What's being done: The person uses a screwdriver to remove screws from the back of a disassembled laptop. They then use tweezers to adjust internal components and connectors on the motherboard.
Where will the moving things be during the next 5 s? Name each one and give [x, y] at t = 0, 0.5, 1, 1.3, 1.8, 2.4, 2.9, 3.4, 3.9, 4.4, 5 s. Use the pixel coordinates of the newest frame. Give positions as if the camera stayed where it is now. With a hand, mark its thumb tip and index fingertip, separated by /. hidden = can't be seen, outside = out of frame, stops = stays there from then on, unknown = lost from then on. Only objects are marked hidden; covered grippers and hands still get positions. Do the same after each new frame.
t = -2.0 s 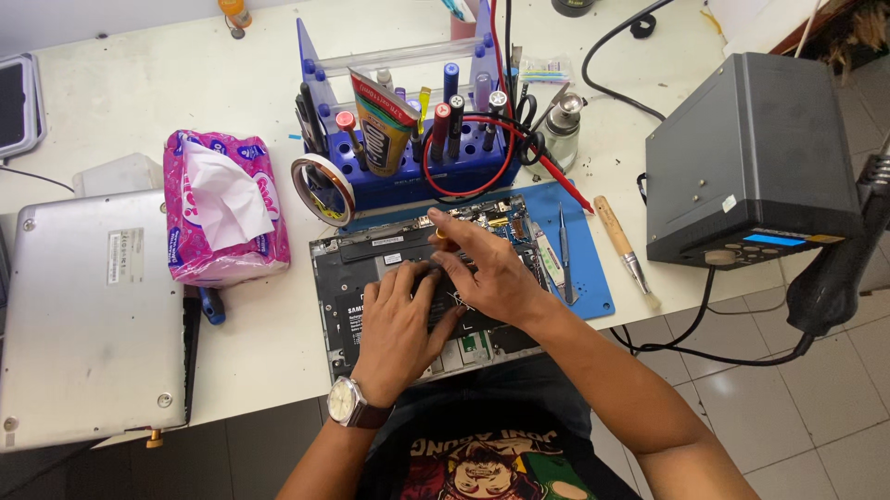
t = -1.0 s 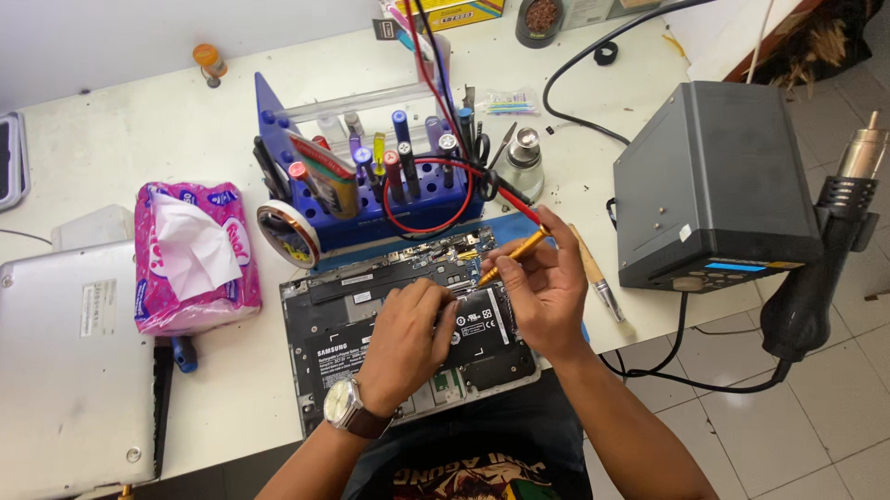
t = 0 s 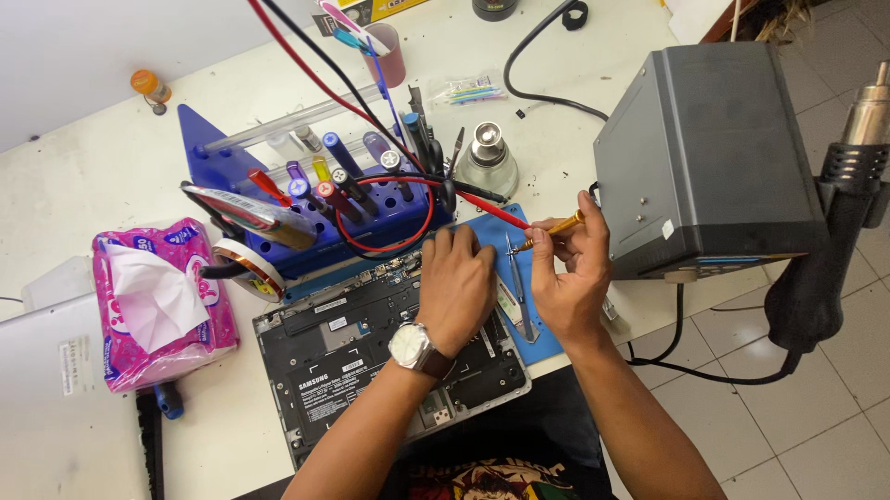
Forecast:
gold precision screwdriver: [552, 231] [554, 231] [490, 261] [364, 312] [327, 322] [324, 320] [308, 344] [290, 351] stops
left hand: [488, 265]/[485, 264] [496, 268]/[491, 267] [448, 338]/[439, 307] [388, 407]/[372, 370] [374, 413]/[342, 370] [384, 400]/[343, 365] [375, 397]/[341, 364] [378, 399]/[342, 370] [382, 395]/[343, 358] stops
right hand: [540, 234]/[586, 193] [544, 232]/[596, 196] [480, 262]/[532, 208] [362, 323]/[356, 264] [328, 330]/[309, 290] [325, 331]/[309, 292] [317, 349]/[297, 328] [307, 358]/[270, 340] [310, 357]/[273, 339] [301, 365]/[263, 344] [302, 361]/[264, 336]

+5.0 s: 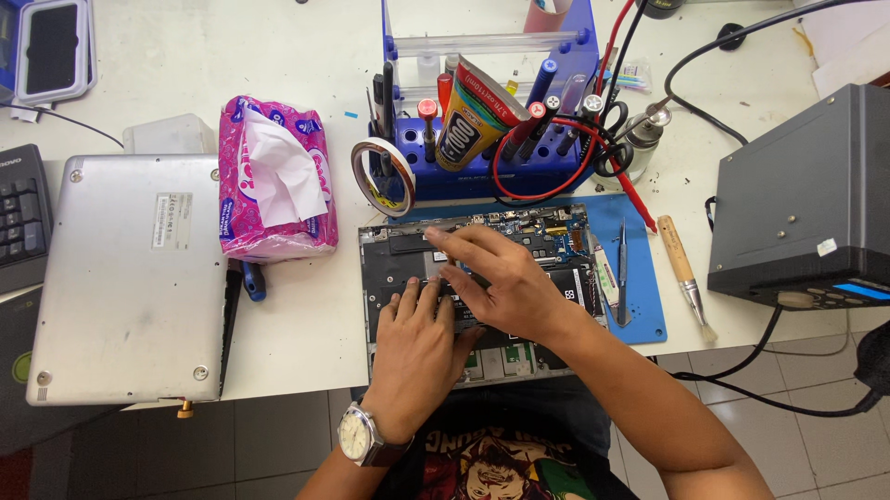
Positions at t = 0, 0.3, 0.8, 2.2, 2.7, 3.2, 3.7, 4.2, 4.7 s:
gold precision screwdriver: [445, 260] [447, 254] [445, 253] [543, 249] [707, 234] [730, 244] [472, 249] [380, 275] [369, 292]
left hand: [479, 330]/[448, 286] [479, 329]/[448, 297] [478, 328]/[449, 294] [499, 287]/[494, 282] [613, 247]/[604, 242] [601, 244]/[601, 235] [483, 345]/[473, 317] [422, 353]/[411, 332] [409, 344]/[412, 334]
right hand: [444, 270]/[429, 232] [450, 261]/[434, 226] [448, 264]/[433, 222] [541, 253]/[565, 200] [708, 232]/[768, 207] [731, 242]/[795, 217] [460, 257]/[479, 192] [371, 277]/[365, 246] [360, 295]/[346, 278]

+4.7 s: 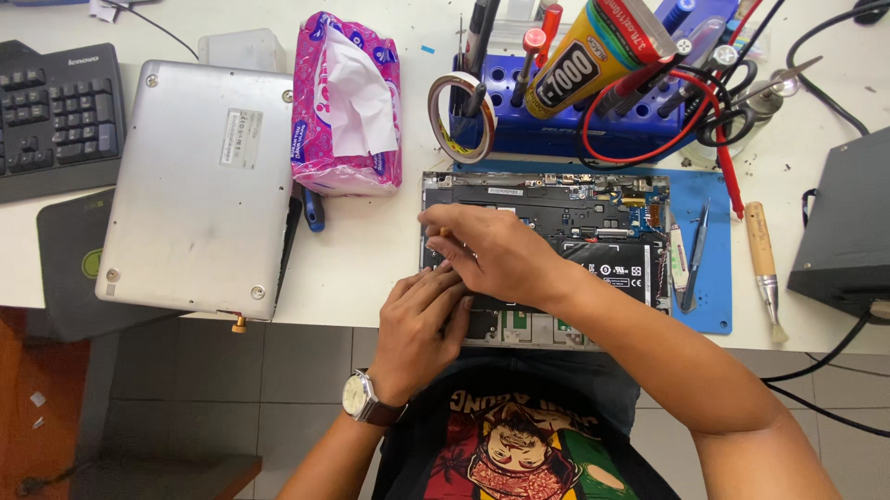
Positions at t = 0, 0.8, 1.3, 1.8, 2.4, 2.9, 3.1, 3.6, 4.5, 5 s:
gold precision screwdriver: [442, 236] [419, 258] [424, 237] [414, 240] [415, 237] hidden hidden hidden [644, 204] [802, 223]
left hand: [470, 295]/[473, 286] [412, 260]/[430, 253] [417, 255]/[442, 249] [425, 249]/[438, 238] [427, 245]/[434, 231] [439, 260]/[431, 228] [446, 271]/[437, 235] [444, 272]/[434, 245] [544, 250]/[545, 244] [691, 216]/[688, 216]
right hand: [432, 238]/[421, 218] [416, 264]/[382, 239] [425, 241]/[388, 224] [413, 250]/[390, 241] [413, 249]/[394, 247] [409, 255]/[384, 227] [415, 248]/[385, 225] [428, 236]/[395, 205] [630, 197]/[688, 143] [812, 209]/[875, 180]

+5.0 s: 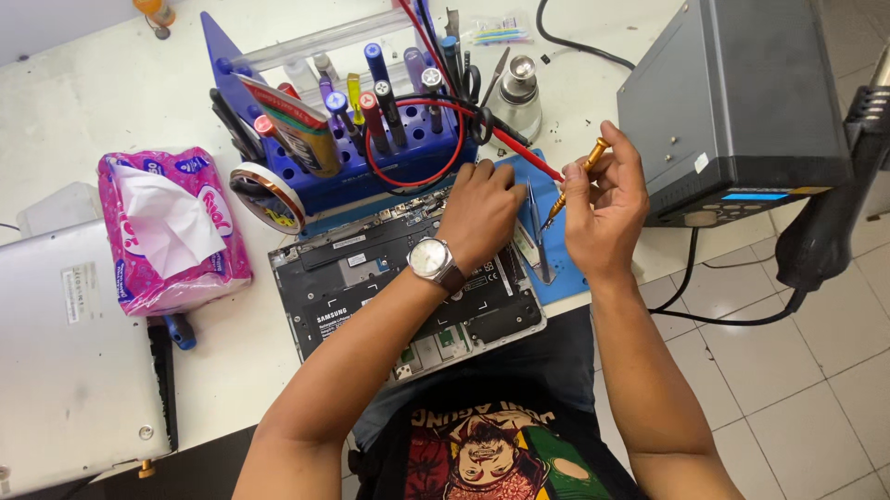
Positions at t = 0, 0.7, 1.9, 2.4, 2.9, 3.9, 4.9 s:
gold precision screwdriver: [574, 181] [563, 194] [549, 264] [550, 267] [544, 274] stops
left hand: [516, 198]/[516, 198] [500, 215]/[520, 195] [494, 312]/[505, 281] [495, 313]/[503, 281] [496, 313]/[504, 281] [501, 312]/[505, 279] [521, 331]/[518, 276]
right hand: [576, 166]/[606, 126] [560, 183]/[597, 135] [547, 259]/[556, 221] [547, 260]/[558, 224] [530, 277]/[538, 244] [534, 288]/[526, 263] [532, 286]/[534, 257]

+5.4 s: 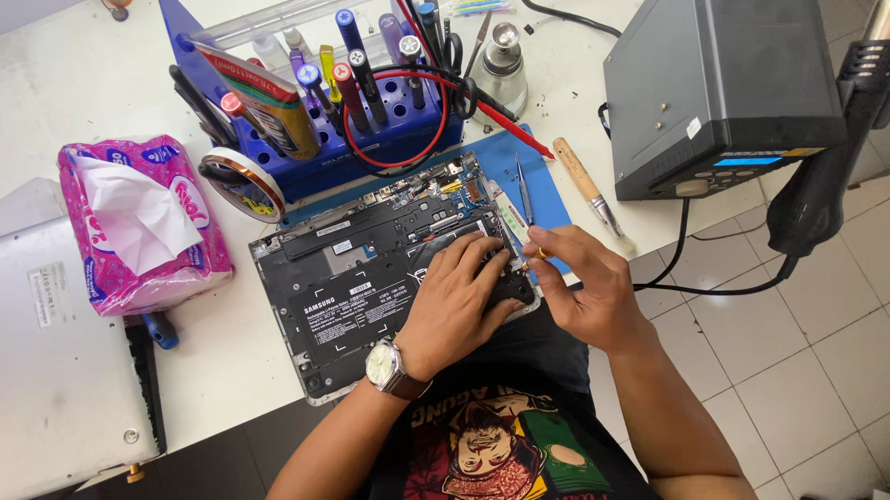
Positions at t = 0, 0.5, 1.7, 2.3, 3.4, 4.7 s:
gold precision screwdriver: [537, 253] [531, 258] [542, 248] [580, 224] [588, 179] [583, 163]
left hand: [517, 306]/[508, 256] [517, 306]/[507, 254] [517, 307]/[508, 257] [520, 261]/[513, 256] [482, 198]/[493, 188] [514, 197]/[507, 190]
right hand: [531, 263]/[528, 232] [520, 268]/[514, 237] [531, 259]/[539, 213] [579, 219]/[619, 176] [584, 177]/[628, 141] [579, 159]/[616, 127]

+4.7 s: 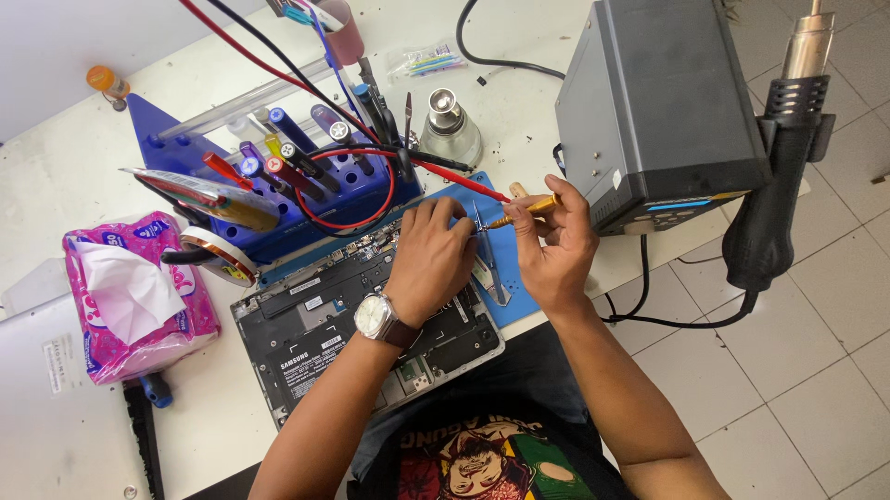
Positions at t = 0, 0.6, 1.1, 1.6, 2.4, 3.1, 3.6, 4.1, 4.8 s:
gold precision screwdriver: [523, 212] [525, 211] [481, 295] [439, 358] [440, 361] [399, 387] [402, 390] [404, 398] [393, 402]
left hand: [473, 242]/[466, 236] [470, 233]/[462, 232] [410, 319]/[413, 308] [414, 378]/[415, 349] [415, 378]/[414, 349] [415, 380]/[416, 348] [405, 379]/[411, 351] [432, 387]/[427, 379] [430, 385]/[426, 374]
right hand: [519, 209]/[550, 178] [520, 207]/[552, 175] [472, 295]/[495, 253] [432, 362]/[430, 326] [435, 362]/[436, 332] [389, 387]/[378, 371] [403, 400]/[387, 377] [409, 401]/[395, 394] [401, 409]/[385, 402]

